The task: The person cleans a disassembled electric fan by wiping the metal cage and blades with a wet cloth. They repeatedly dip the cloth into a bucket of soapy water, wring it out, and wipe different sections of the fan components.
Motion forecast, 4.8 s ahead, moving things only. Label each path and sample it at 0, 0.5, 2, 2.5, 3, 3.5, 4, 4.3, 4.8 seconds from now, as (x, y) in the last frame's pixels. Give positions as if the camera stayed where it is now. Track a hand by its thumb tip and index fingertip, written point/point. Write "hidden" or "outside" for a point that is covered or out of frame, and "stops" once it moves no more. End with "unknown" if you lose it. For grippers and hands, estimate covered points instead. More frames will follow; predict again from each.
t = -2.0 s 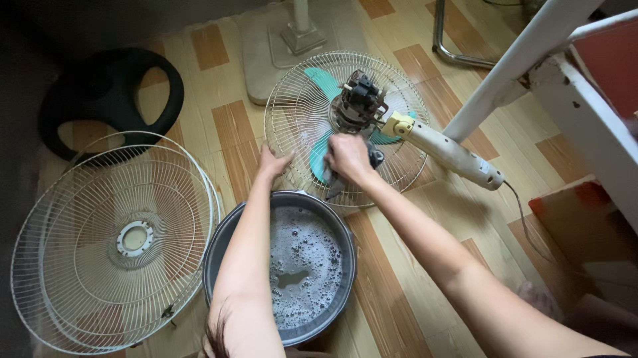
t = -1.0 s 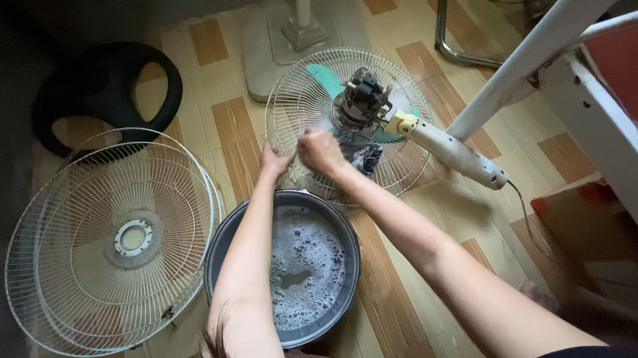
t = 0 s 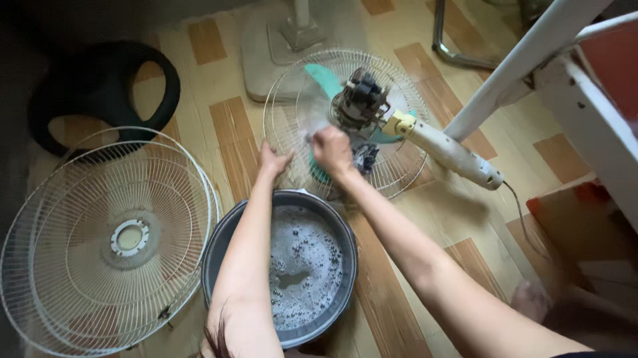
dark grey patterned cloth: (357, 157) (361, 158) (358, 154) (365, 179) (267, 103) (300, 101) (291, 125) (311, 133) (369, 226)
left hand: (296, 152)/(271, 140) (295, 152)/(269, 138) (293, 152)/(269, 136) (295, 150)/(275, 137) (291, 149)/(271, 131) (293, 153)/(274, 136) (293, 155)/(268, 137) (292, 155)/(269, 139) (312, 157)/(289, 133)
right hand: (316, 138)/(318, 142) (323, 141)/(324, 140) (324, 139)/(317, 134) (361, 172)/(355, 155) (268, 118)/(254, 98) (299, 95)/(301, 84) (300, 131)/(294, 122) (331, 149)/(325, 142) (363, 213)/(359, 213)

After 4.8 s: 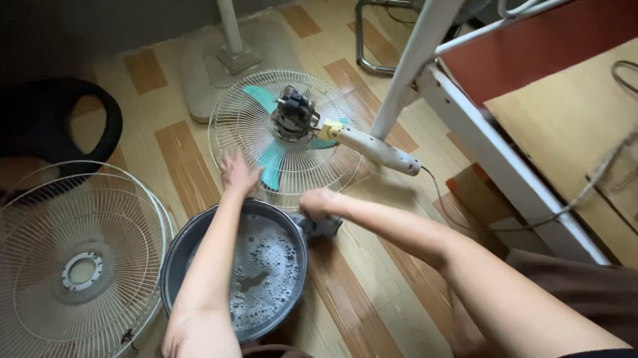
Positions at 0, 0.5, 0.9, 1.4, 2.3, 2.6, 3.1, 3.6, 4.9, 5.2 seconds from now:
dark grey patterned cloth: (319, 225) (313, 197) (314, 207) (316, 205) (333, 202) (320, 208) (304, 199) (309, 202) (221, 118) (243, 168)
left hand: (261, 171)/(236, 151) (287, 186)/(253, 158) (287, 190)/(256, 164) (287, 190)/(256, 168) (287, 190)/(252, 165) (287, 188)/(254, 167) (285, 189)/(252, 169) (284, 186)/(253, 165) (187, 101)/(202, 102) (198, 149)/(201, 155)
right hand: (311, 214)/(309, 215) (303, 159)/(301, 158) (302, 186)/(290, 166) (299, 177)/(288, 158) (340, 172)/(338, 159) (318, 181)/(314, 179) (294, 185)/(280, 167) (293, 182)/(283, 178) (229, 112)/(206, 88) (237, 145)/(222, 127)

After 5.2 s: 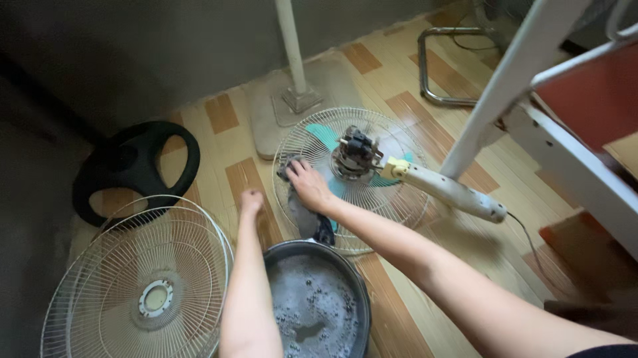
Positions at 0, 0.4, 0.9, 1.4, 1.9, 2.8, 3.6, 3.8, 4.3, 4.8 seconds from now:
dark grey patterned cloth: (304, 207) (292, 208) (278, 190) (279, 197) (282, 209) (309, 221) (305, 207) (312, 218) (293, 174) (377, 203)
left hand: (262, 184)/(264, 189) (276, 196)/(277, 197) (273, 196)/(277, 190) (270, 190)/(273, 191) (278, 195)/(276, 190) (288, 190)/(278, 189) (287, 192)/(280, 193) (288, 191)/(280, 192) (286, 192)/(281, 191) (294, 190)/(292, 173)
right hand: (299, 184)/(286, 167) (268, 188)/(260, 188) (268, 167)/(270, 149) (297, 188)/(285, 182) (307, 212)/(286, 207) (322, 235)/(304, 229) (327, 212)/(314, 191) (322, 216)/(312, 203) (307, 192)/(295, 179) (388, 215)/(387, 200)

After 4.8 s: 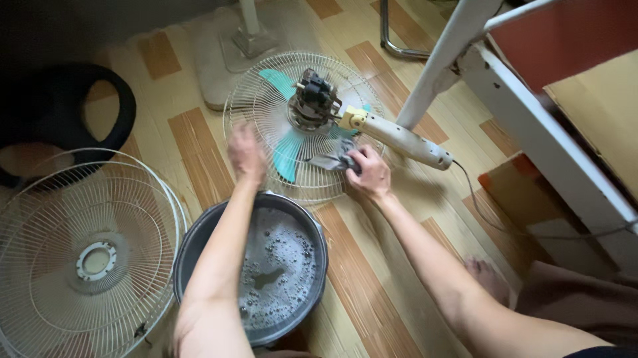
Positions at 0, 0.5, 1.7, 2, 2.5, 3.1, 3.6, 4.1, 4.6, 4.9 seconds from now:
dark grey patterned cloth: (341, 158) (352, 161) (361, 194) (345, 160) (354, 202) (340, 173) (340, 171) (356, 195) (350, 169) (342, 163)
left hand: (253, 147)/(250, 127) (326, 185)/(321, 150) (322, 198)/(325, 149) (320, 182)/(326, 149) (323, 169)/(327, 151) (322, 168)/(324, 151) (324, 167)/(324, 158) stops
right hand: (351, 171)/(351, 155) (358, 162)/(359, 141) (373, 189)/(372, 184) (357, 167)/(350, 155) (363, 205)/(358, 196) (350, 171)/(342, 157) (349, 167)/(343, 156) (369, 191)/(362, 182) (363, 172)/(355, 156) (350, 157)/(341, 144)

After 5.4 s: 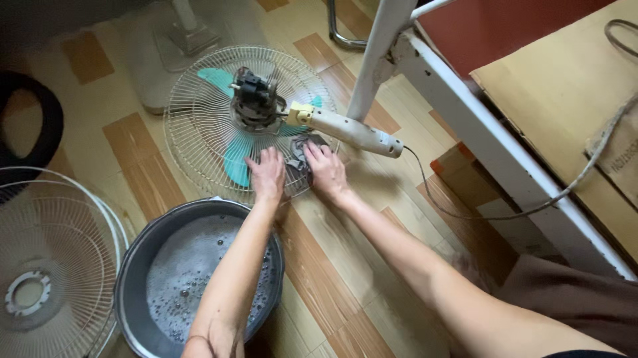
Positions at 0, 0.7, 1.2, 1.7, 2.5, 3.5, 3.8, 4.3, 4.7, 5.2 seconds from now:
dark grey patterned cloth: (304, 154) (325, 171) (301, 112) (293, 153) (314, 165) (315, 189) (313, 187) (307, 187) stops
right hand: (319, 164)/(308, 145) (329, 180)/(329, 175) (316, 117)/(307, 101) (302, 165)/(288, 152) (321, 187)/(316, 171) (318, 190)/(320, 178) (312, 166)/(313, 159) (296, 159)/(291, 154) (299, 163)/(296, 159) (302, 175)/(302, 172)

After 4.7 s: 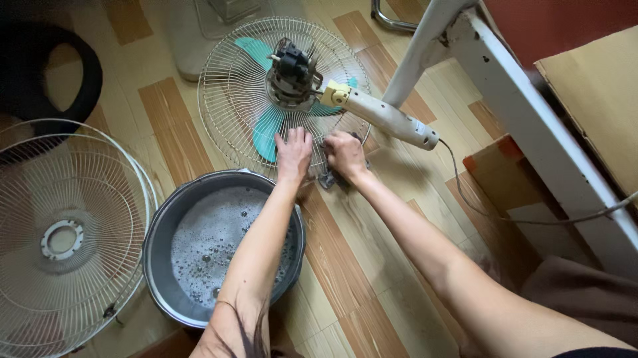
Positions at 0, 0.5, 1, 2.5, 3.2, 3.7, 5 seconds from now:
left hand: (305, 143)/(305, 136) (304, 145)/(305, 136) (300, 148)/(302, 133) (305, 169)/(299, 132) (302, 168)/(284, 120) (291, 172)/(280, 118) (290, 171)/(282, 118)
right hand: (328, 145)/(324, 140) (328, 157)/(329, 155) (324, 152)/(320, 143) (318, 138)/(316, 132) (305, 133)/(304, 119) (312, 134)/(309, 134) (308, 122)/(301, 123)

